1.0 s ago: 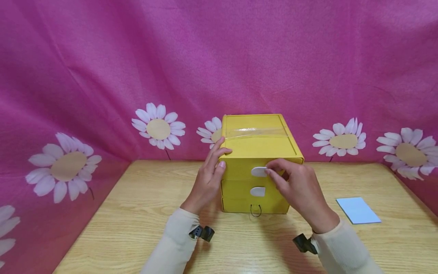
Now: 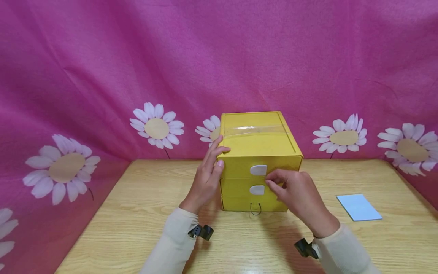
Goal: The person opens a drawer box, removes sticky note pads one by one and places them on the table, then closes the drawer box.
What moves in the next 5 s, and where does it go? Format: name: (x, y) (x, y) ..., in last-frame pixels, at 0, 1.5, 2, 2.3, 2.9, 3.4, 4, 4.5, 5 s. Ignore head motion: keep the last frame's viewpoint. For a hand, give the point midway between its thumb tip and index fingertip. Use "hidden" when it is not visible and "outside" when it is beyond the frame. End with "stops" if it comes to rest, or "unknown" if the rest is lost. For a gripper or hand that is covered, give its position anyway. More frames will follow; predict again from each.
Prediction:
yellow plastic drawer with white tab: (254, 188) (254, 188) (254, 189) (254, 190) (255, 193) (256, 195) (257, 199) (257, 202) (258, 206)
right hand: (266, 181) (263, 187) (263, 188) (263, 190) (264, 194) (264, 199) (265, 207) (267, 213) (269, 220)

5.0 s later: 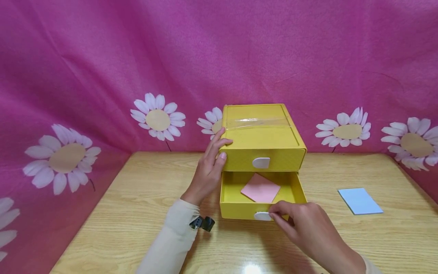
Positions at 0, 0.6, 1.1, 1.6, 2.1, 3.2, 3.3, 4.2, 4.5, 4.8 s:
yellow plastic drawer with white tab: (260, 199) (260, 202) (261, 205) (261, 208) (262, 210) stops
right hand: (271, 213) (270, 220) (272, 226) (274, 232) (273, 236) (274, 243) (275, 243) (276, 243) (277, 240) (276, 232)

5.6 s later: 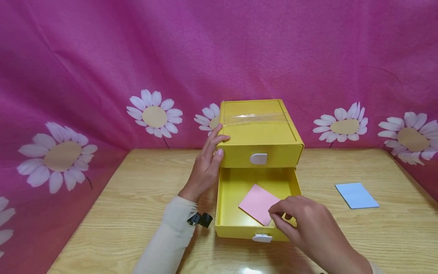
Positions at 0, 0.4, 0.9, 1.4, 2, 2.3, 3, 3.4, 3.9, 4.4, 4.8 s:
pink sticky note pad: (259, 205) (259, 205) (259, 205) (259, 205) (258, 205) (258, 205) (259, 202) (257, 200) (256, 198) (253, 191) (255, 190)
right hand: (271, 213) (267, 205) (261, 202) (261, 207) (259, 208) (259, 209) (263, 205) (263, 204) (260, 202) (259, 195) (260, 193)

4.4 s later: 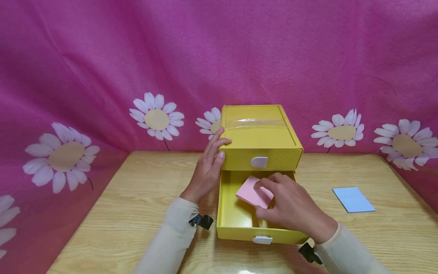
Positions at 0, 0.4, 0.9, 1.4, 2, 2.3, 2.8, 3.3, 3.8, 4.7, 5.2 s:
pink sticky note pad: (255, 193) (257, 191) (264, 190) (270, 190) (282, 189) (287, 188) (296, 187) (302, 187) (310, 186) (314, 183) (318, 181)
right hand: (259, 197) (260, 195) (267, 195) (274, 197) (284, 194) (288, 194) (297, 192) (303, 192) (310, 191) (313, 187) (315, 185)

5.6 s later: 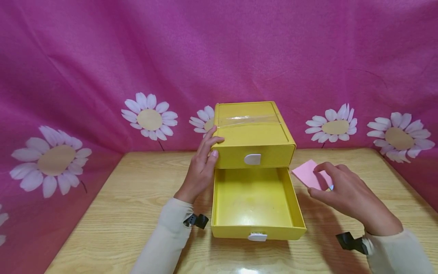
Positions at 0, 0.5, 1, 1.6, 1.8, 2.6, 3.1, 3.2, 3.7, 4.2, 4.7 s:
pink sticky note pad: (313, 176) (316, 174) (318, 177) (318, 181) (318, 181) (319, 188) (319, 190) (319, 189) (318, 191) stops
right hand: (310, 180) (313, 177) (315, 180) (316, 183) (316, 184) (318, 190) (317, 191) (317, 191) (314, 192) (313, 194) (312, 195)

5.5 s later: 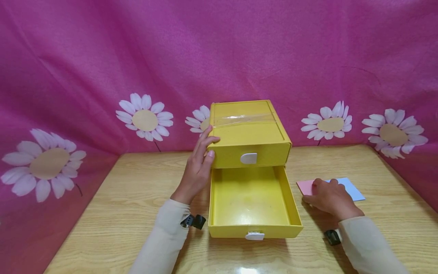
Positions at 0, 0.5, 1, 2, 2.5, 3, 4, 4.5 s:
right hand: (309, 194) (309, 194) (309, 193) (309, 186) (308, 183) (305, 179) (296, 176) (292, 180)

